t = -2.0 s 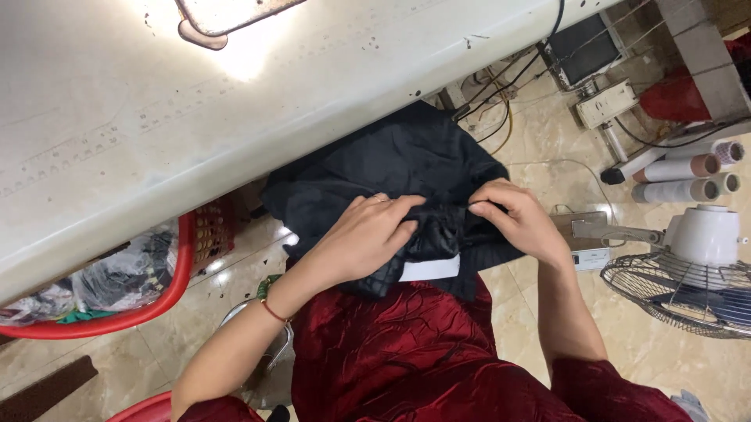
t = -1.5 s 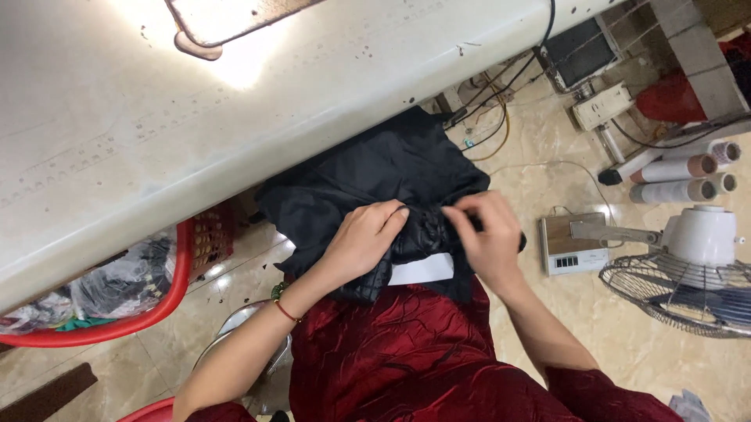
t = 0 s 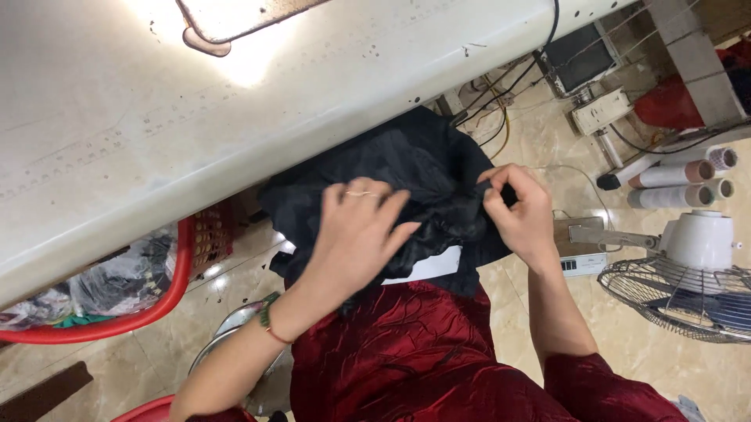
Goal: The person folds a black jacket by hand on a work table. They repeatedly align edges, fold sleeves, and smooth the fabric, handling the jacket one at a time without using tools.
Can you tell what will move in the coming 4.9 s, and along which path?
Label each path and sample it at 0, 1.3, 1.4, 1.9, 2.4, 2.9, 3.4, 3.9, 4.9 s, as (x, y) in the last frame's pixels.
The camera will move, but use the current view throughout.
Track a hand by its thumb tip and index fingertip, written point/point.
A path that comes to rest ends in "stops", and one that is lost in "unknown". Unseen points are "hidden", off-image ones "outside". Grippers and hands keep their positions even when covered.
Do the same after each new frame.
black garment with white label: (390, 197) (377, 207) (377, 207) (372, 207) (381, 206) (385, 203) (387, 211) (384, 204) (389, 209)
left hand: (417, 227)/(404, 199) (366, 219)/(380, 218) (371, 221)/(385, 219) (403, 242)/(387, 252) (391, 254)/(382, 258) (431, 234)/(430, 215) (422, 250)/(429, 240) (435, 240)/(441, 226) (387, 241)/(366, 220)
right hand: (486, 189)/(490, 196) (428, 194)/(436, 195) (409, 205)/(421, 196) (443, 197)/(447, 200) (482, 175)/(484, 179) (444, 226)/(451, 235) (500, 217)/(507, 224) (449, 229)/(455, 228) (462, 209)/(468, 222)

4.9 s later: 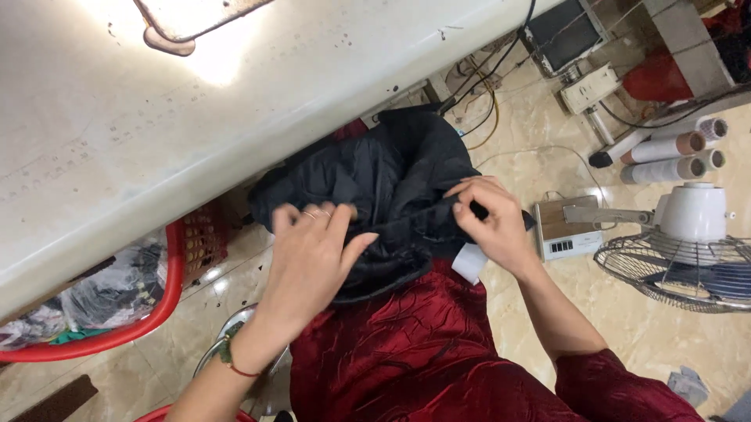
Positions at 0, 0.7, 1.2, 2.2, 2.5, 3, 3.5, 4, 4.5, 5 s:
black garment with white label: (375, 204) (374, 204) (377, 208) (388, 195) (391, 204) (390, 198) (376, 186) (371, 186) (378, 176) (358, 183)
left hand: (374, 237)/(352, 217) (377, 217)/(390, 222) (363, 230)/(368, 234) (359, 269)/(342, 262) (336, 259)/(316, 288) (330, 275)/(295, 285) (336, 258)/(326, 270) (355, 242)/(356, 235) (322, 196)/(325, 208) (369, 219)/(363, 210)
right hand: (450, 200)/(457, 212) (492, 182)/(484, 191) (526, 156)/(515, 170) (573, 119)/(553, 132) (551, 92)/(530, 117) (557, 83)/(550, 108) (530, 146)/(532, 150) (404, 246)/(395, 228) (497, 141)/(507, 158) (447, 247)/(438, 205)

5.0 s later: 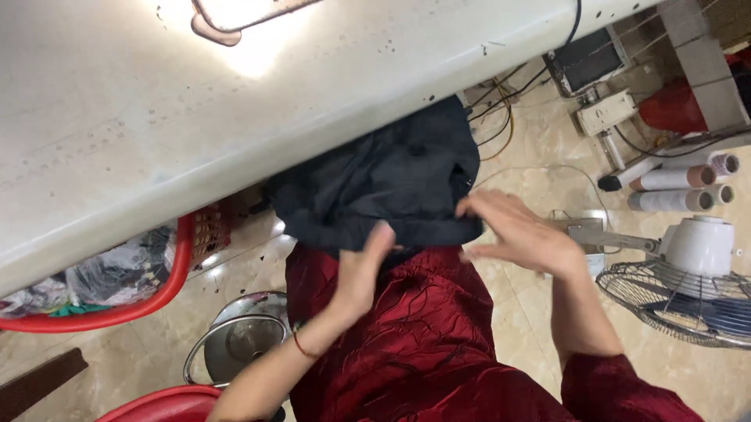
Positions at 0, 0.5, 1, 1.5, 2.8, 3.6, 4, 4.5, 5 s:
left hand: (390, 225)/(383, 215) (384, 232)/(379, 209) (388, 204)/(380, 187) (457, 262)/(440, 208) (394, 197)/(404, 179) (333, 212)/(366, 192) (333, 205)/(340, 187) (403, 188)/(425, 184) (408, 204)/(409, 203)
right hand: (463, 260)/(458, 217) (463, 145)/(460, 160) (402, 195)/(406, 200) (451, 174)/(457, 172) (435, 187)/(444, 175) (425, 188)/(434, 193) (448, 177)/(453, 181) (441, 191)/(451, 183) (456, 181)/(460, 187)

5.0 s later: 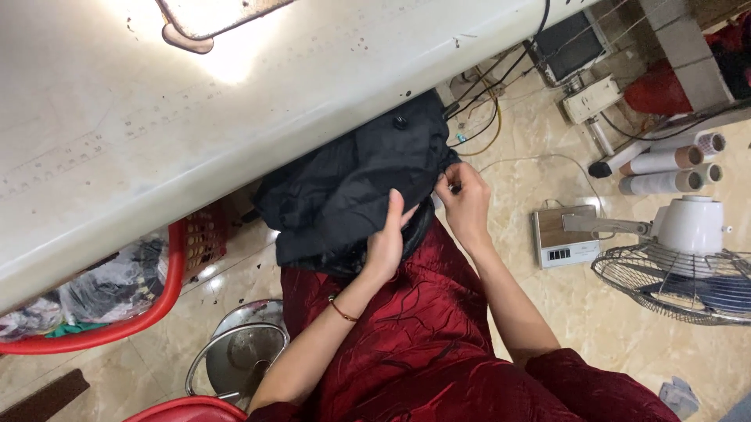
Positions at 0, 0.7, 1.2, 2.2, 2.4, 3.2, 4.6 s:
black garment with white label: (358, 188) (358, 186) (357, 186) (354, 189) (352, 189) (363, 188) (368, 199)
left hand: (395, 201)/(398, 199) (384, 174)/(410, 177) (391, 182)/(406, 193) (304, 163)/(303, 165) (306, 171)/(305, 172) (350, 183)/(348, 174) (344, 209)/(332, 212)
right hand: (442, 175)/(447, 180) (432, 183)/(439, 175) (428, 188)/(432, 197) (445, 209)/(456, 173) (426, 242)/(426, 192) (489, 152)/(469, 166) (526, 131)/(520, 146)

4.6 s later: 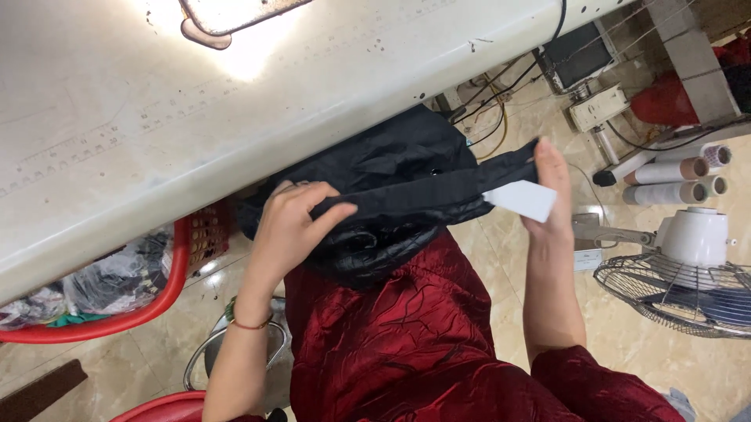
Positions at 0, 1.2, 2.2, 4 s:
black garment with white label: (378, 199) (390, 184) (423, 212) (400, 198)
left hand: (354, 208)/(342, 211) (356, 228)/(341, 215) (368, 222)/(338, 220) (311, 201)/(315, 205)
right hand: (538, 137)/(531, 151) (472, 211)/(499, 140) (575, 173)/(560, 185) (488, 217)/(474, 206)

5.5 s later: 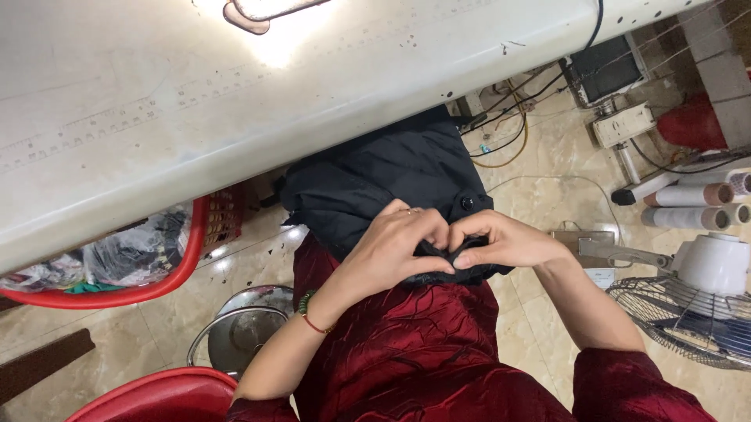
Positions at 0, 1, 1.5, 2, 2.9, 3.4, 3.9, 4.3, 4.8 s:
left hand: (452, 268)/(440, 246) (427, 249)/(418, 243) (435, 252)/(418, 231) (434, 248)/(412, 223) (419, 241)/(409, 233) (404, 227)/(389, 199) (370, 197)/(384, 216) (368, 193)/(381, 213) (413, 228)/(407, 221)
right hand: (450, 263)/(451, 261) (446, 248)/(454, 248) (443, 240)/(449, 241) (444, 237)/(450, 241) (431, 239)/(440, 243) (442, 219)/(448, 224) (441, 213)/(451, 218) (438, 214)/(447, 221) (432, 219)/(441, 225)

